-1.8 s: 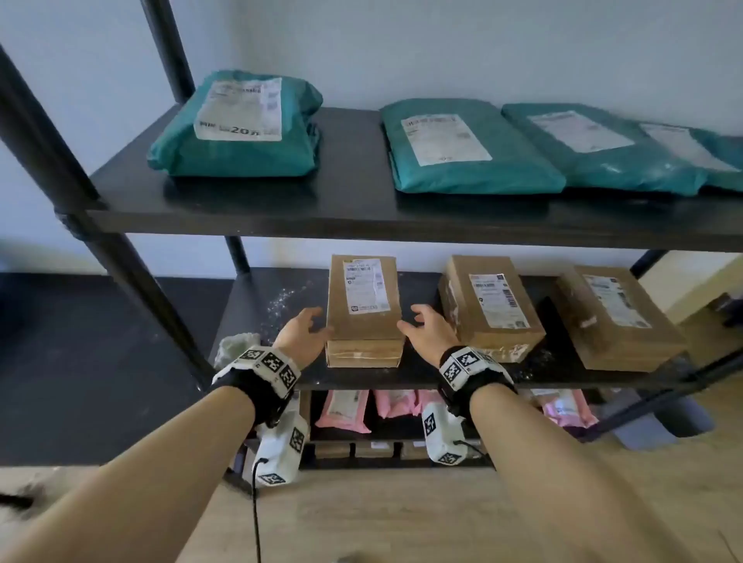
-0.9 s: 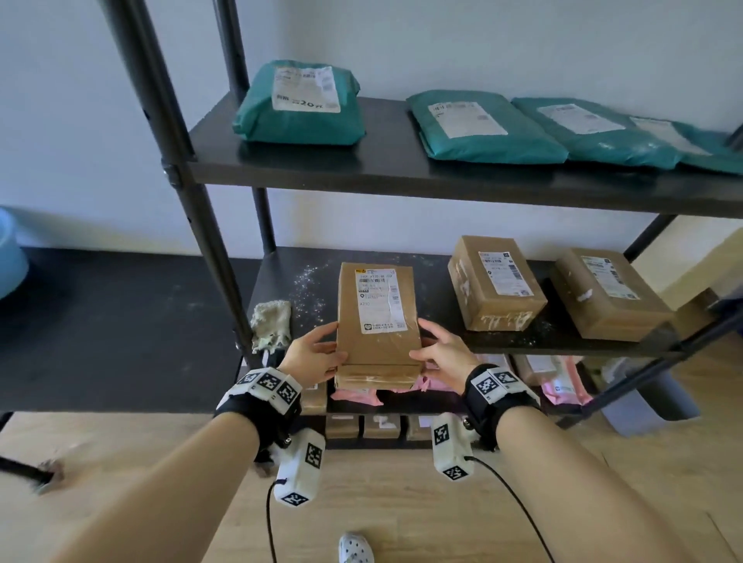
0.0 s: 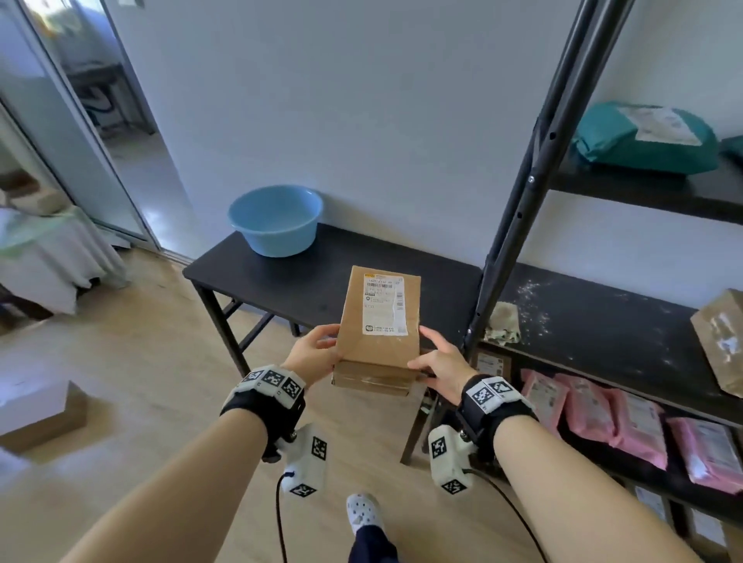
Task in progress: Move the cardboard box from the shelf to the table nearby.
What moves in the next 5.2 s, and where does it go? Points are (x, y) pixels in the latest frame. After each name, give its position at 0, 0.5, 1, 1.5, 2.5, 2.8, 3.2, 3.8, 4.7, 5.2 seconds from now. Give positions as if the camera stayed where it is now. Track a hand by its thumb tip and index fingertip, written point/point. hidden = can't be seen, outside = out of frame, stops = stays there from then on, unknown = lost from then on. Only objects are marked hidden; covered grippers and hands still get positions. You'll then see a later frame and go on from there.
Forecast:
cardboard box with yellow-marked label: (378, 329) (354, 257) (350, 258) (345, 250) stops
cardboard box with torn tape: (722, 339) (722, 339) (722, 339) (722, 339) (722, 339) (722, 339) outside (717, 376) (401, 315) (399, 256)
left hand: (355, 349)/(346, 330) (330, 253)/(327, 240) (322, 244)/(321, 236) (335, 266)/(333, 265) (717, 378)/(699, 371) outside outside/(734, 339) (704, 392)/(691, 365) (364, 331)/(371, 311) (374, 260)/(375, 248)
right hand: (409, 368)/(413, 328) (366, 266)/(375, 246) (352, 258)/(367, 245) (376, 279)/(379, 273) outside outside outside outside (431, 343)/(440, 313) (413, 271)/(424, 256)

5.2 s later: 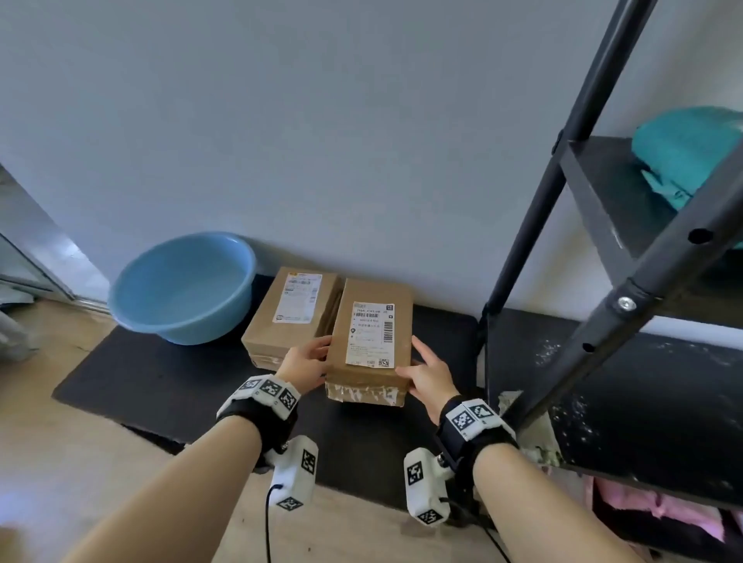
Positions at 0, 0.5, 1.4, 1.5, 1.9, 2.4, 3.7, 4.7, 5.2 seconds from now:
cardboard box with torn tape: (370, 340) (368, 322) (356, 324) stops
brown cardboard box with white label: outside outside outside outside outside outside outside (442, 500) (413, 342)
left hand: (335, 369)/(334, 341) (337, 336)/(333, 317) outside outside outside outside outside outside/(392, 509) (369, 391)/(370, 337)
right hand: (396, 374)/(407, 338) (384, 352)/(399, 323) outside outside outside outside outside outside/(497, 496) (448, 376)/(461, 335)

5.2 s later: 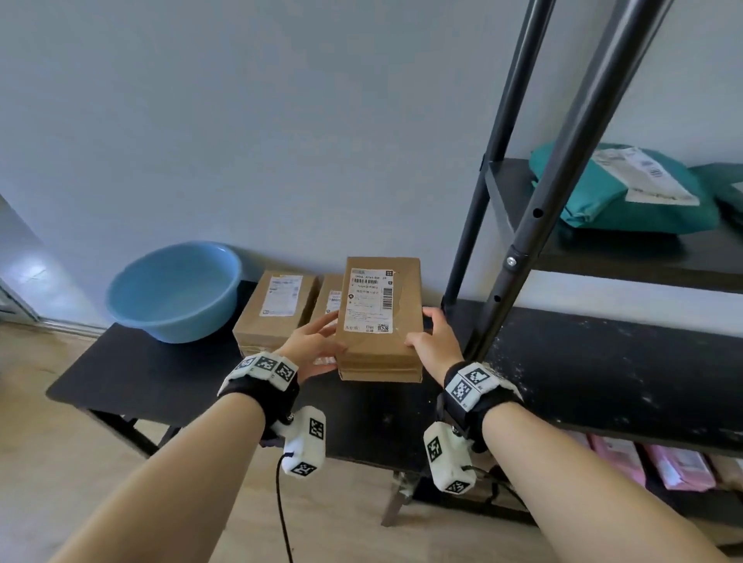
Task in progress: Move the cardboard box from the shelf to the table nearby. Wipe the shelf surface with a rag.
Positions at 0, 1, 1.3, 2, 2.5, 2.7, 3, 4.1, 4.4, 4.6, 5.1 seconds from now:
brown cardboard box with white label: (381, 317) (393, 326) (393, 331) stops
grey-green rag: (476, 383) (476, 383) (476, 383) (476, 383) (476, 383) (469, 381) (493, 380) (478, 373) (550, 363) (485, 377) (538, 366)
left hand: (347, 351)/(346, 312) (363, 346)/(365, 319) (361, 350)/(366, 325) (405, 393)/(407, 382) (472, 421)/(462, 418) (476, 435)/(467, 434) (488, 440)/(481, 443) (503, 406)/(497, 403) (496, 409)/(489, 406) (496, 405)/(487, 400) (500, 404)/(495, 399)
right hand: (407, 337)/(418, 309) (410, 342)/(419, 324) (400, 355)/(421, 334) (435, 414)/(436, 389) (503, 404)/(495, 385) (479, 394)/(473, 366) (503, 397)/(496, 368) (495, 402)/(482, 367) (561, 388)/(550, 352) (516, 406)/(488, 371) (561, 389)/(534, 358)

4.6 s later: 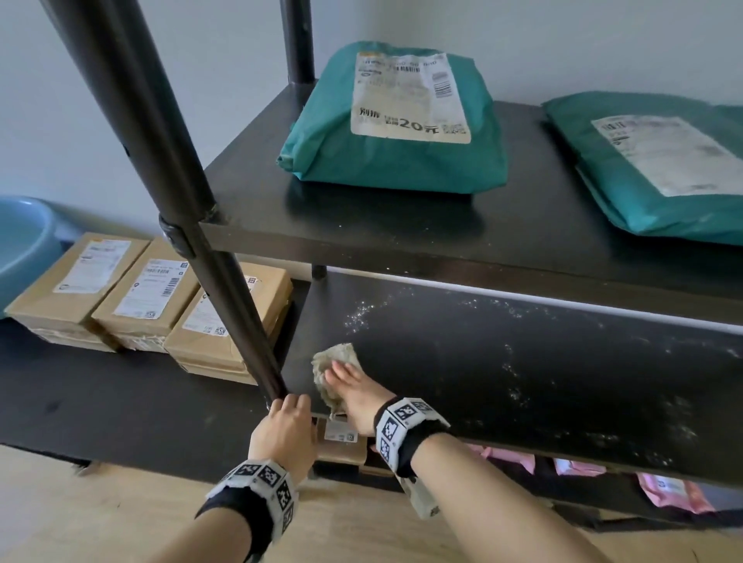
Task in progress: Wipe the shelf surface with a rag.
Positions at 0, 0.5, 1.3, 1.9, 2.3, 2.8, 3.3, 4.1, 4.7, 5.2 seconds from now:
grey-green rag: (334, 369) (402, 355) (409, 317) (378, 293) (290, 335) (324, 323) (393, 293) (377, 352) (448, 378) (488, 378)
left hand: (315, 411)/(312, 403) (315, 412)/(317, 403) (347, 392)/(343, 383) (325, 381)/(321, 380) (319, 387)/(313, 383) (327, 373)/(318, 373) (326, 379)/(318, 381) (315, 438)/(315, 428) (350, 435)/(347, 427) (377, 424)/(379, 405)
right hand: (354, 407)/(332, 363) (412, 386)/(394, 347) (408, 344)/(404, 313) (386, 313)/(374, 289) (317, 349)/(287, 333) (346, 338)/(322, 321) (400, 314)/(388, 289) (385, 393)/(370, 353) (451, 416)/(446, 375) (500, 419)/(488, 373)

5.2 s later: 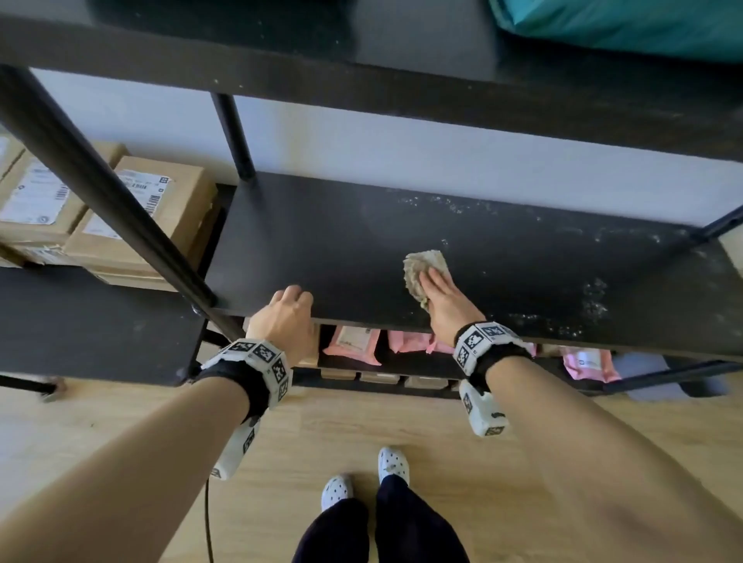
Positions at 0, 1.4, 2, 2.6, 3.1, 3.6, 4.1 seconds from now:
grey-green rag: (425, 274) (457, 256) (433, 212) (401, 191) (376, 191) (371, 227) (467, 227)
left hand: (305, 316)/(310, 301) (312, 304)/(315, 292) (331, 256)/(329, 250) (307, 250)/(305, 245) (320, 242)/(318, 236) (361, 249)/(360, 243) (401, 269)/(397, 262)
right hand: (432, 308)/(422, 267) (445, 285)/(450, 252) (428, 230)/(426, 209) (398, 215)/(394, 195) (373, 213)/(368, 193) (377, 258)/(359, 235) (464, 255)/(453, 231)

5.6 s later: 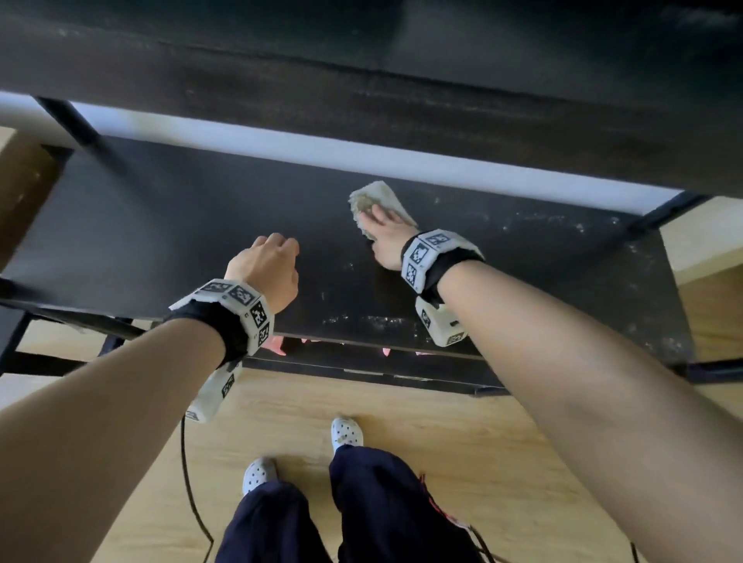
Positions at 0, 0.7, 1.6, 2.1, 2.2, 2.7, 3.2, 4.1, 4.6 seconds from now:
grey-green rag: (378, 207) (425, 204) (325, 236) (330, 259) (287, 267) (339, 285) (374, 296) (403, 326) (527, 325)
left hand: (290, 262)/(293, 250) (325, 245)/(328, 236) (289, 271)/(298, 261) (252, 298)/(263, 287) (243, 303)/(255, 291) (242, 312)/(255, 296) (244, 325)/(259, 311) (334, 352)/(341, 337) (420, 369)/(407, 361)
right hand: (378, 241)/(361, 209) (422, 235)/(407, 207) (326, 275)/(310, 245) (322, 304)/(313, 267) (287, 310)/(273, 273) (327, 327)/(322, 299) (359, 320)/(360, 283) (395, 375)/(381, 327) (512, 359)/(505, 318)

